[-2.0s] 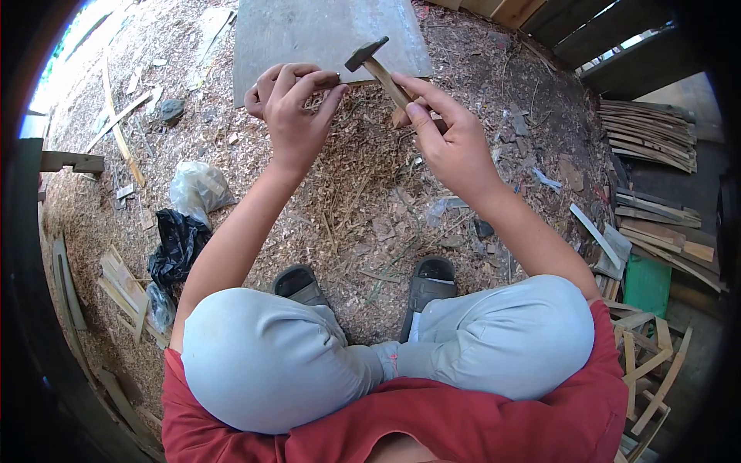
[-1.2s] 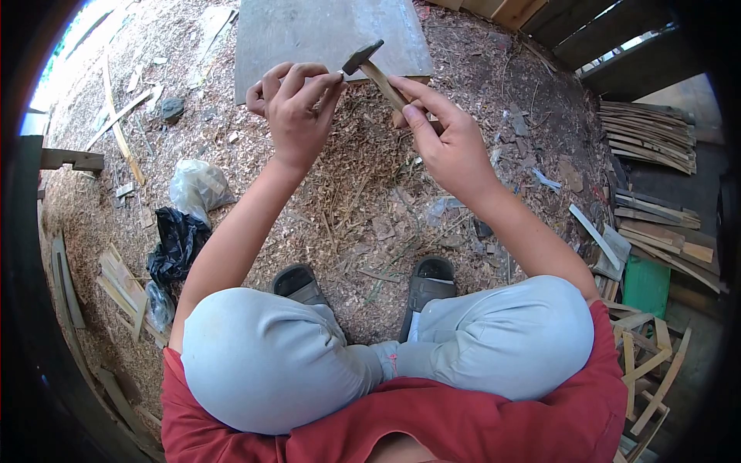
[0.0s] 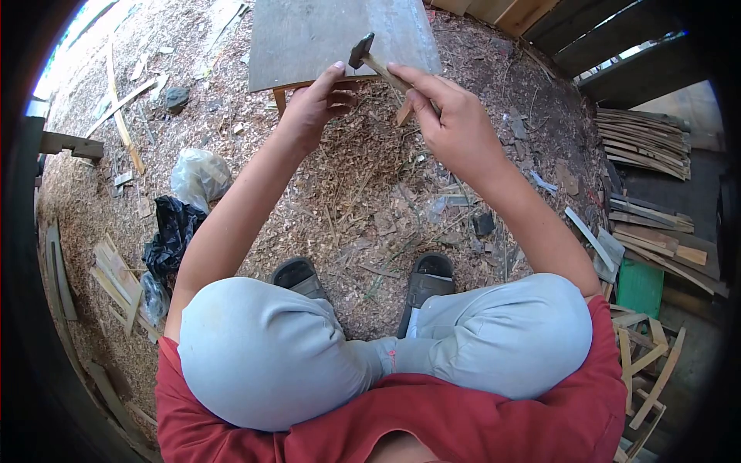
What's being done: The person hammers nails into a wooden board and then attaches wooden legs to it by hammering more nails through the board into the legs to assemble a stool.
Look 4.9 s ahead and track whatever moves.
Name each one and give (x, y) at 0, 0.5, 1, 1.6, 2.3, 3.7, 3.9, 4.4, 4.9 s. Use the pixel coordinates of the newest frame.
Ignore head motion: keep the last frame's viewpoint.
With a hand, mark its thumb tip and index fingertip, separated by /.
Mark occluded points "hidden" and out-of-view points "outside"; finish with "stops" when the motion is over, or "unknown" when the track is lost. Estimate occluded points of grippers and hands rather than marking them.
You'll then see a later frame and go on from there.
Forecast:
wooden-handled hammer: (388, 74) (385, 74) (380, 65) (403, 61) (402, 74) (389, 76) (397, 63) (394, 70) (388, 77)
left hand: (336, 66)/(351, 78) (333, 70)/(346, 80) (331, 69)/(343, 78) (340, 98)/(340, 118) (353, 75)/(349, 68) stops
right hand: (413, 94)/(395, 70) (412, 90)/(394, 65) (413, 84)/(395, 54) (424, 80)/(410, 58) (424, 95)/(409, 71) (414, 99)/(398, 74) (423, 89)/(410, 56) (416, 100)/(400, 71) (417, 107)/(397, 78)

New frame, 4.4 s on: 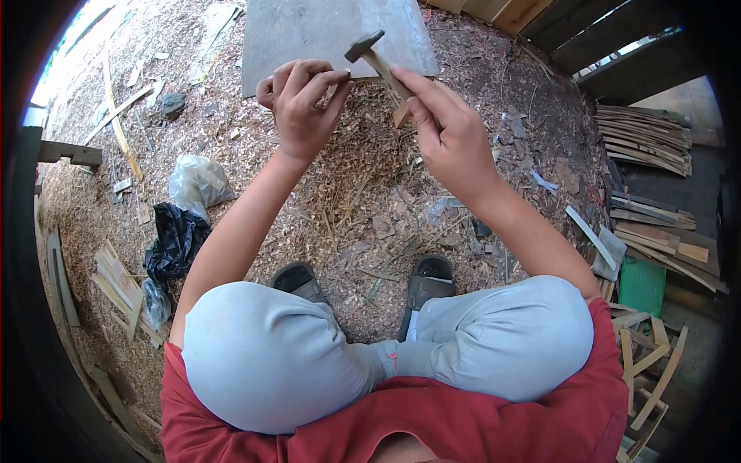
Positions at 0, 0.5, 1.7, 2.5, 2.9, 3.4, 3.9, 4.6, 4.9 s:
wooden-handled hammer: (387, 74) (381, 80) (390, 72) (381, 80) (391, 70) (391, 68) (380, 80) (383, 82) (392, 60)
left hand: (349, 84)/(343, 79) (350, 83)/(344, 77) (348, 84)/(342, 78) (350, 84)/(343, 78) (350, 84)/(344, 79) (351, 84)/(344, 78) (351, 84)/(344, 78) (322, 65)/(343, 75) (320, 67)/(340, 76)
right hand: (410, 104)/(392, 74) (411, 111)/(390, 81) (409, 108)/(389, 67) (405, 116)/(385, 76) (411, 105)/(397, 62) (413, 103)/(386, 66) (406, 112)/(386, 75) (413, 111)/(390, 74) (412, 103)/(396, 55)

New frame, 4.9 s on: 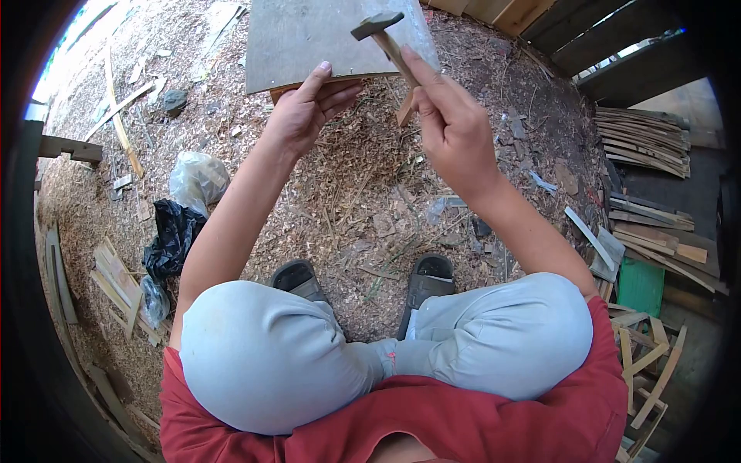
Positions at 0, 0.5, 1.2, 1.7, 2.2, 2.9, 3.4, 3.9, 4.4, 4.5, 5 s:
wooden-handled hammer: (397, 58) (387, 74) (398, 56) (386, 80) (416, 54) (385, 85) (420, 40) (418, 49) (417, 53) (428, 48) (410, 61)
right hand: (415, 101)/(401, 53) (414, 110)/(392, 71) (415, 103)/(398, 53) (409, 115)/(391, 74) (425, 100)/(417, 48) (409, 119)/(389, 74) (435, 87)/(426, 26) (429, 99)/(419, 44) (430, 95)/(412, 46) (441, 90)/(434, 37) (431, 100)/(414, 51)

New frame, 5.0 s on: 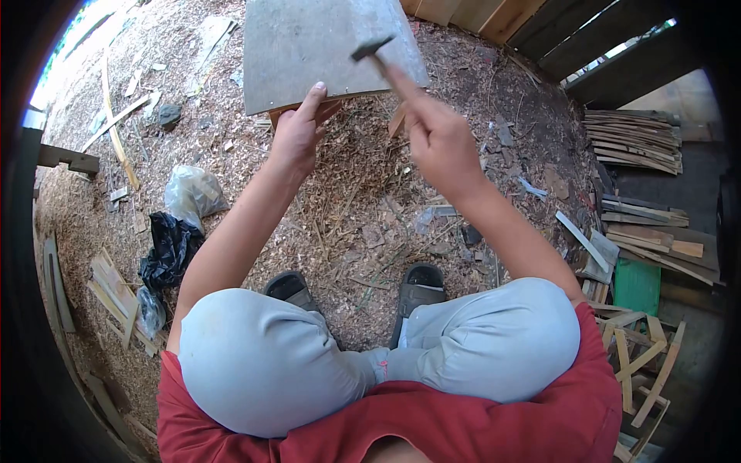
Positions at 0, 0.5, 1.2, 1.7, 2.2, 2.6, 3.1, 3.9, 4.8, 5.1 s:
wooden-handled hammer: (388, 75) (366, 99) (369, 100) (428, 49) (377, 94) (393, 71) (379, 92) (392, 94) (390, 100) (388, 102)
right hand: (410, 113)/(391, 66) (399, 122)/(378, 74) (400, 133)/(374, 92) (435, 88)/(429, 34) (404, 123)/(381, 80) (409, 113)/(393, 64) (420, 108)/(414, 58) (407, 123)/(395, 83) (402, 125)/(392, 87) (399, 127)/(392, 89)

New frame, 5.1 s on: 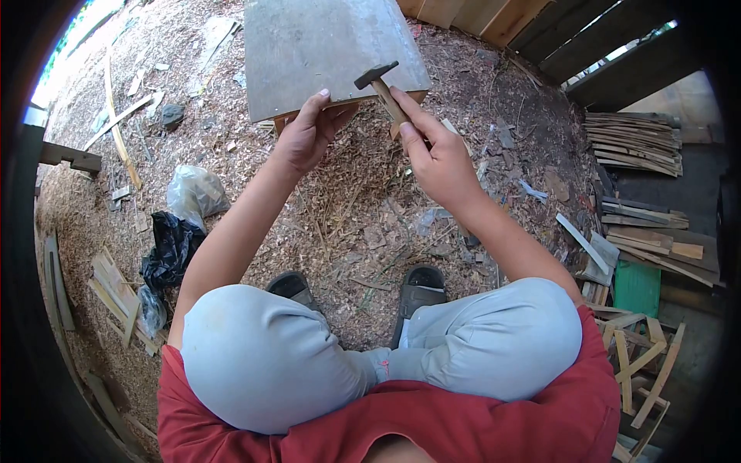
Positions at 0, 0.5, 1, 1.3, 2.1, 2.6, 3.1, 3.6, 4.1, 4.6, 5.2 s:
wooden-handled hammer: (391, 104) (387, 105) (383, 103) (407, 70) (416, 65) (381, 103) (409, 68) (440, 69) (386, 103) (432, 57) (395, 102)
left hand: (323, 89)/(343, 87) (322, 90)/(344, 97) (325, 92)/(328, 109) (324, 92)/(329, 109) stops
right hand: (402, 129)/(395, 92) (397, 132)/(390, 89) (402, 129)/(384, 92) (408, 106)/(402, 55) (417, 103)/(412, 49) (400, 122)/(376, 84) (418, 112)/(397, 61) (419, 105)/(433, 40) (407, 131)/(381, 94) (428, 93)/(429, 31) (404, 133)/(391, 88)

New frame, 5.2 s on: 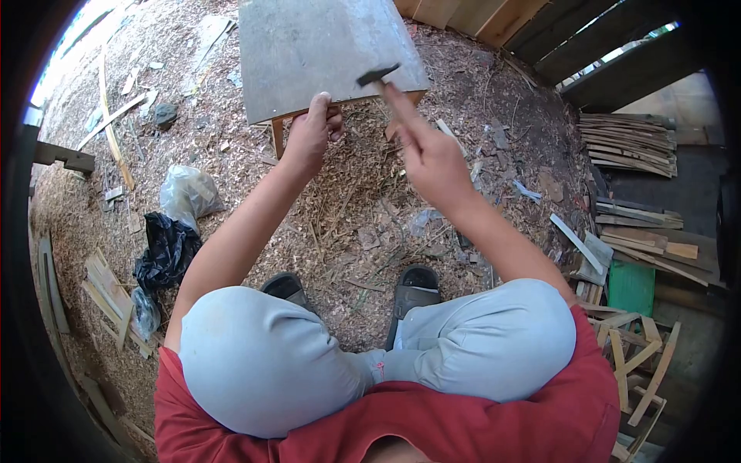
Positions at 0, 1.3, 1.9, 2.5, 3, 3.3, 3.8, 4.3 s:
wooden-handled hammer: (391, 102) (394, 101) (361, 81) (364, 87) (409, 68) (429, 59) (470, 82) (516, 110)
wooden stool with gray top: (325, 45) (325, 45) (320, 51) (318, 49) (289, 18) (255, 42) (336, 94) (413, 150)
left hand: (326, 91)/(326, 114) (324, 95)/(341, 105) (323, 96)/(342, 104) (317, 99)/(337, 99) (234, 43)/(250, 42) (182, 2)/(200, 9) outside (461, 113)/(479, 67)
right hand: (400, 133)/(388, 88) (379, 122)/(382, 113) (353, 101)/(358, 95) (358, 98)/(364, 96) (397, 83)/(397, 83) (414, 75)/(409, 87) (456, 96)/(443, 107) (496, 92)/(502, 92)

